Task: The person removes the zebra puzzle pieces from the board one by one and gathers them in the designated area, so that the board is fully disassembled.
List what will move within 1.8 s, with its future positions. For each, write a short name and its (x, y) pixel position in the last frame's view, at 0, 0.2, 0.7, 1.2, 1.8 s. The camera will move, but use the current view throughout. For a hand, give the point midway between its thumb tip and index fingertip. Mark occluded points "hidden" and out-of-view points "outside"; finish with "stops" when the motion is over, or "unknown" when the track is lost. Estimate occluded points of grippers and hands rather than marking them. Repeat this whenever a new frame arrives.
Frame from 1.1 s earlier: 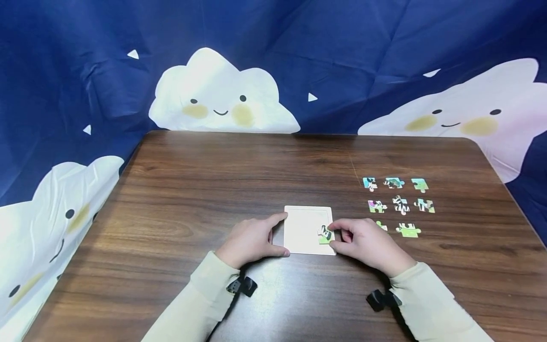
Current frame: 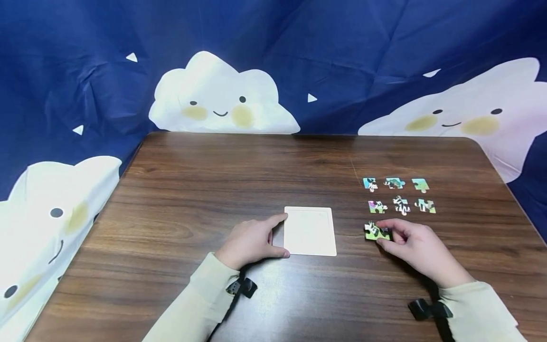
green zebra corner puzzle piece: (373, 231) (384, 229) (411, 228) (430, 228) (435, 229)
right hand: (382, 233) (394, 231) (422, 228) (441, 228) (446, 230)

